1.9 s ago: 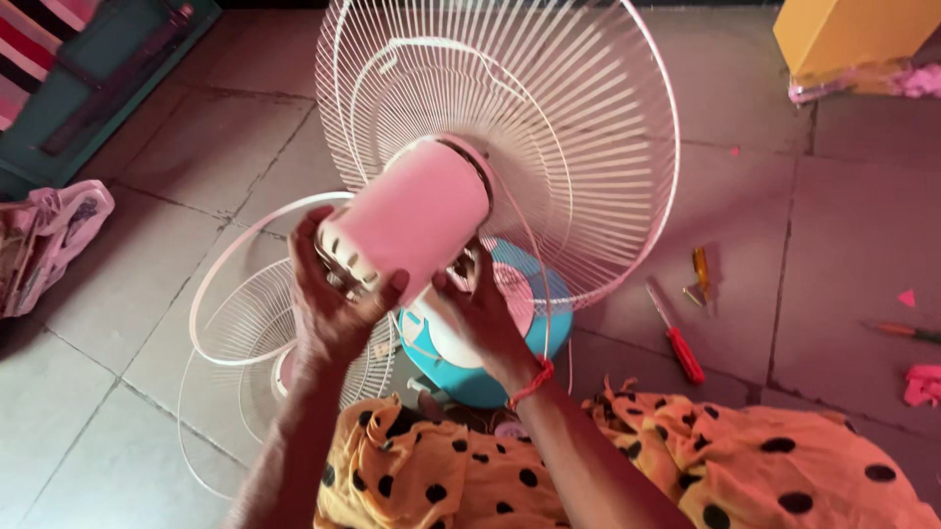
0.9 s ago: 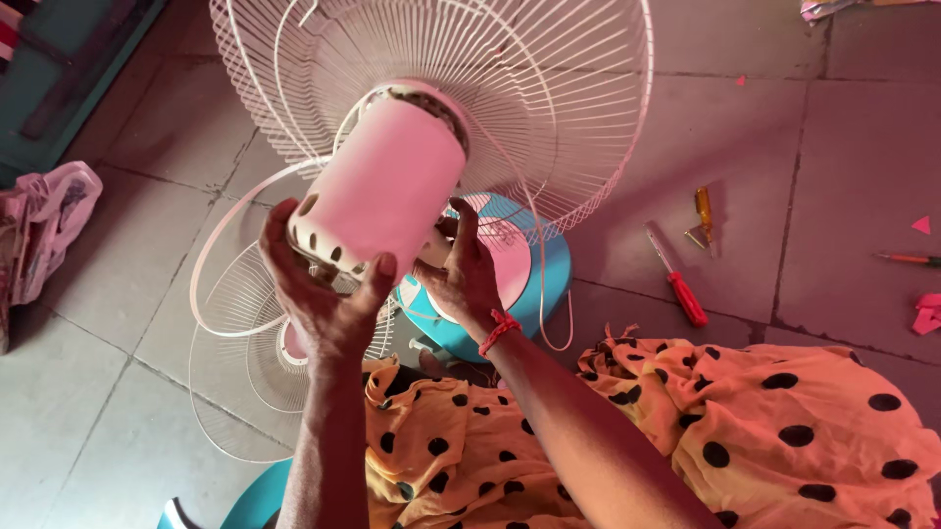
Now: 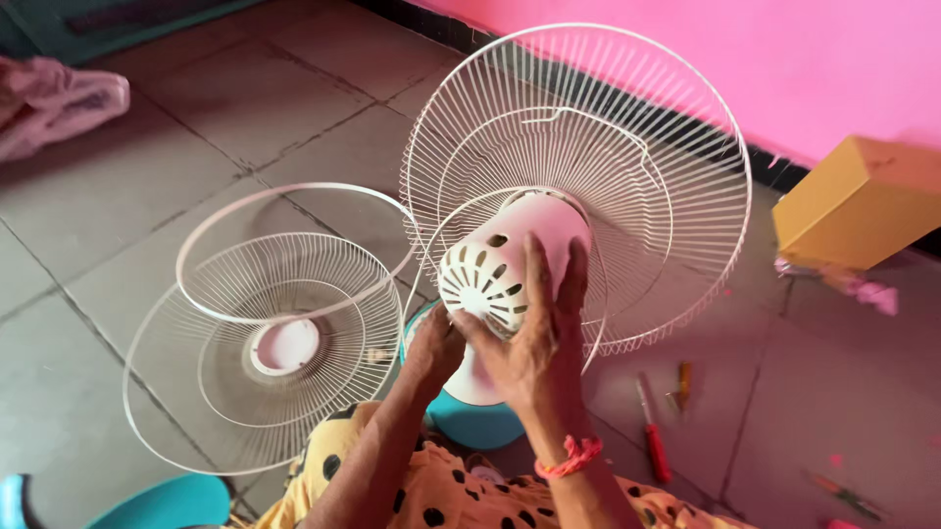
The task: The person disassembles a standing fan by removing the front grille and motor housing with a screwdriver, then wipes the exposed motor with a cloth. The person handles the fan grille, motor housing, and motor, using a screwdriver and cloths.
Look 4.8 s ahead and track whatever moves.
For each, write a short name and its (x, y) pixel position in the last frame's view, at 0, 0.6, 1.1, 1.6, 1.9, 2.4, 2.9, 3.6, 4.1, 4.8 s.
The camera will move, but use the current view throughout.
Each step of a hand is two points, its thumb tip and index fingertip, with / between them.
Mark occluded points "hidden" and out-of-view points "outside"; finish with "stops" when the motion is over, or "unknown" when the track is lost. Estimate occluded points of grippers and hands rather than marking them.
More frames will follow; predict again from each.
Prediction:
white and teal fan with rear grille: (532, 242) (494, 218) (520, 240) (518, 236) (514, 240) (513, 237) (523, 234) (493, 226) (533, 229) (495, 234)
white vented motor housing: (518, 264) (562, 236) (580, 247) (581, 244) (572, 252) (568, 252) (574, 244) (539, 229) (612, 282) (659, 454)
left hand: (465, 313)/(470, 301) (533, 310)/(516, 286) (569, 325)/(528, 263) (567, 318)/(525, 262) (569, 314)/(526, 262) (562, 310)/(521, 260) (568, 293)/(553, 272) (519, 266)/(521, 268) (517, 267)/(519, 267) (450, 332)/(469, 341)
right hand: (460, 320)/(544, 241) (557, 297)/(642, 222) (575, 292)/(632, 227) (578, 290)/(641, 233) (566, 304)/(624, 248) (559, 306)/(634, 255) (570, 292)/(646, 224) (539, 275)/(595, 205) (606, 335)/(711, 279) (639, 376)/(646, 342)

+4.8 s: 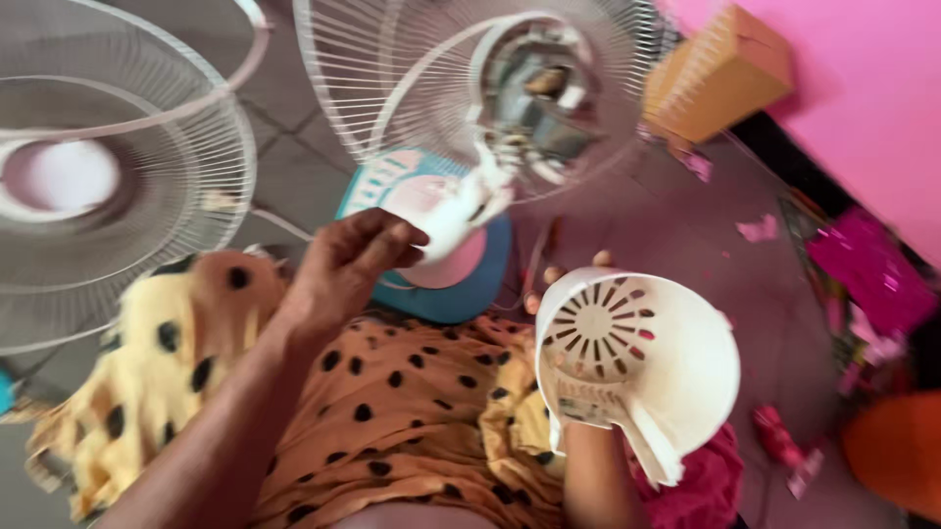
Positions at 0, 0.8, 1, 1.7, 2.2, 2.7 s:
white vented motor housing: (635, 367) (426, 238) (413, 213) (396, 181) outside outside
left hand: (401, 226)/(419, 237) (323, 179)/(357, 186) (309, 174)/(344, 150) (215, 149)/(308, 130) outside/(30, 308) outside
right hand: (639, 297)/(619, 252) (478, 202)/(481, 179) (437, 177)/(422, 169) (446, 110)/(406, 124) (314, 240)/(337, 216) (565, 139)/(610, 117)

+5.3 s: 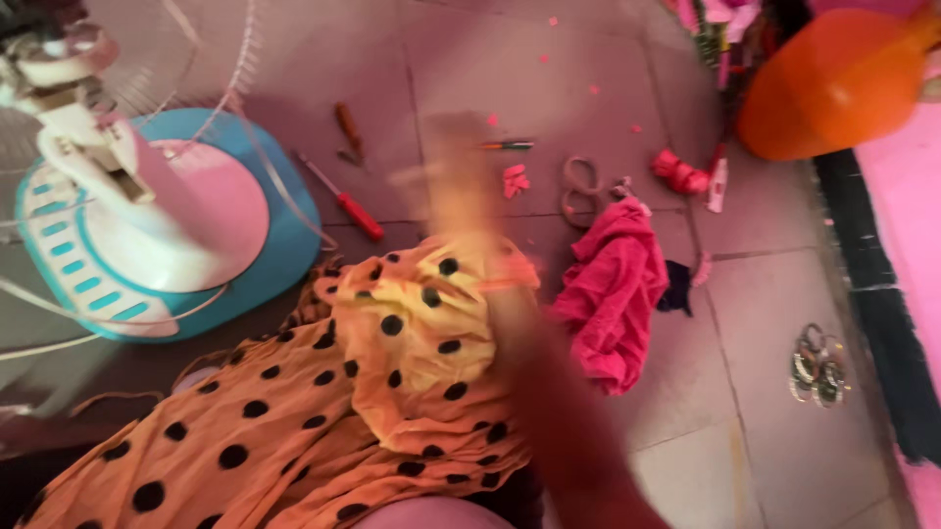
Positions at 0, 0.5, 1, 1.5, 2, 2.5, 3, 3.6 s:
white and teal fan with rear grille: (81, 96) (81, 96) (81, 96) outside outside stops
dark blue cloth: (676, 288) (657, 256) (581, 90) outside hidden hidden hidden outside
right hand: (428, 193)/(435, 160) (624, 274)/(639, 269) (624, 111)/(627, 88) (277, 70)/(273, 58) (84, 121)/(60, 92) outside outside (107, 167)/(51, 113)

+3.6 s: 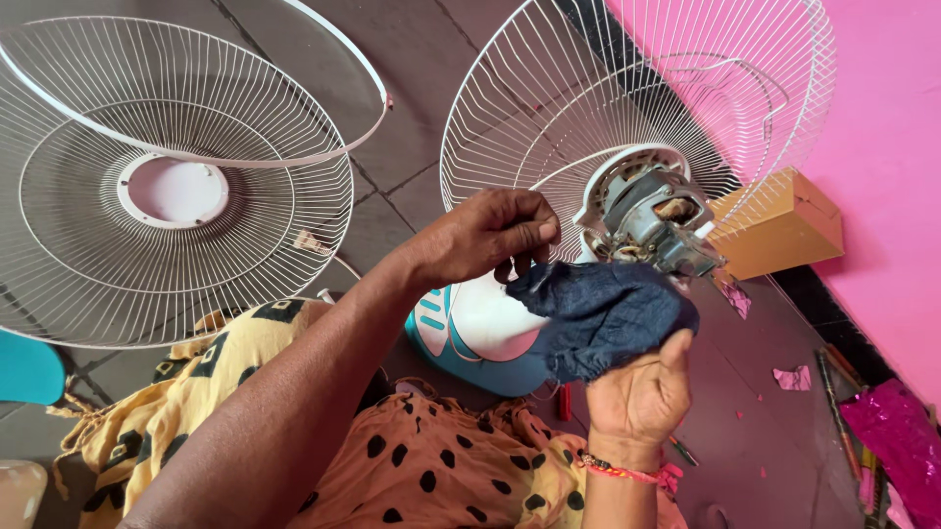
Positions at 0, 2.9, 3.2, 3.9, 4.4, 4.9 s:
dark blue cloth: (606, 316) outside hidden hidden hidden hidden
pink cloth: hidden outside (736, 460) (852, 398) (844, 383) (723, 298)
right hand: (692, 339)/(659, 282) outside (828, 521)/(802, 478) (916, 408)/(905, 360) (820, 322)/outside (756, 337)/(772, 310)

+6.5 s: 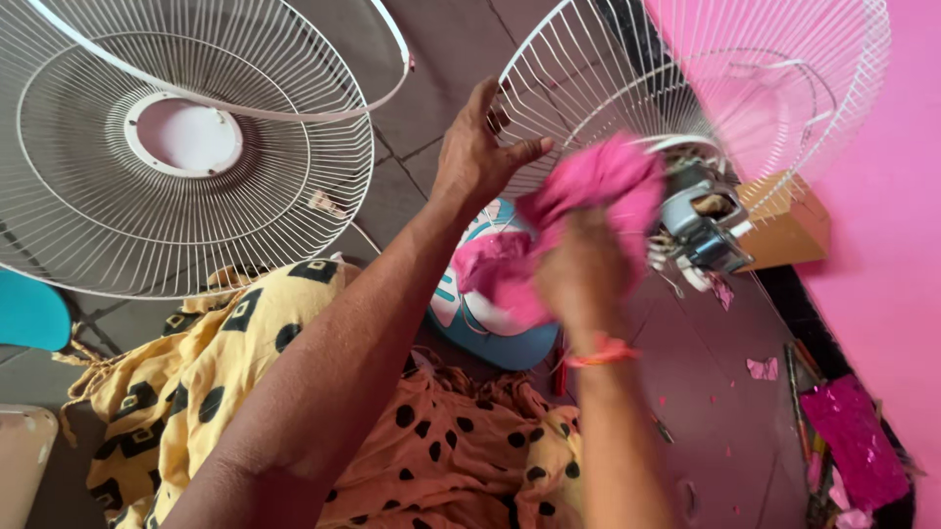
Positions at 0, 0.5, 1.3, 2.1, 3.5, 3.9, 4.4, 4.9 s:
white and teal fan with rear grille: (654, 198) (631, 209) (633, 206) (658, 208) (678, 233) (681, 231) (685, 240) (687, 241)
pink cloth: (573, 220) (785, 337) (704, 253) (667, 373) (626, 405) (738, 385) (702, 390) (608, 417)
left hand: (548, 147)/(490, 77) (543, 157)/(489, 85) (546, 153)/(495, 79) (528, 130)/(509, 64) (550, 131)/(514, 53) (554, 132)/(513, 53) (556, 137)/(521, 58) (561, 144)/(531, 62)
right hand: (553, 260)/(573, 230) (716, 323)/(712, 271) (715, 208)/(718, 178) (698, 367)/(723, 339) (660, 406)/(674, 402) (734, 393)/(759, 388) (729, 406)/(721, 405) (636, 336)/(673, 332)

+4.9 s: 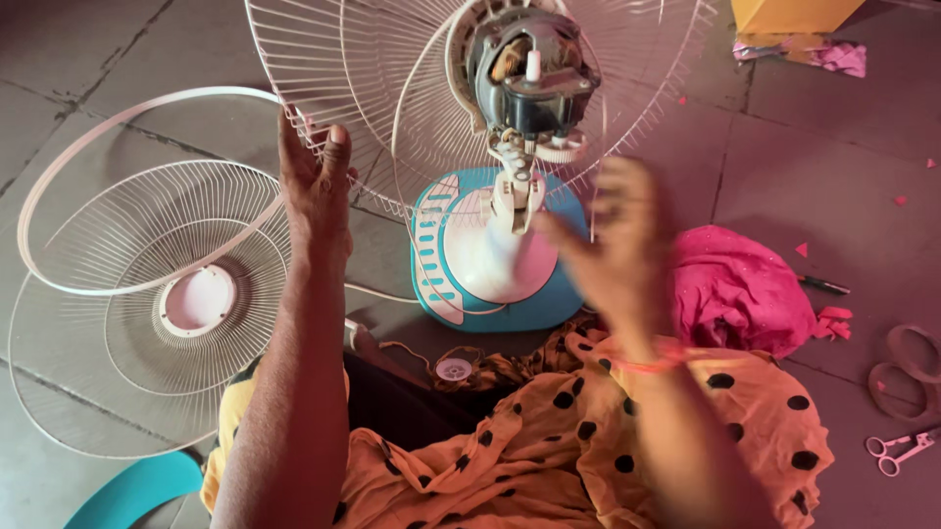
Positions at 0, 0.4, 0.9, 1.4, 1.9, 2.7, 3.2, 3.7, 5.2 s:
white and teal fan with rear grille: (512, 91) (516, 92) (511, 96) (490, 86) (460, 81) (452, 80) (452, 76) (534, 90) (533, 107)
left hand: (342, 130)/(292, 95) (341, 131)/(290, 104) (336, 128)/(279, 101) (348, 131)/(263, 90) (354, 134)/(269, 92) (349, 138)/(266, 95) (345, 141)/(264, 97) (458, 167)/(426, 106) (498, 207)/(519, 204)
right hand: (553, 216)/(613, 175) (558, 160)/(561, 167) (585, 153)/(589, 154) (590, 152)/(602, 138) (555, 140)/(578, 133) (556, 136)/(560, 129) (555, 141)/(556, 135) (557, 147)/(560, 144) (621, 165)/(711, 119)

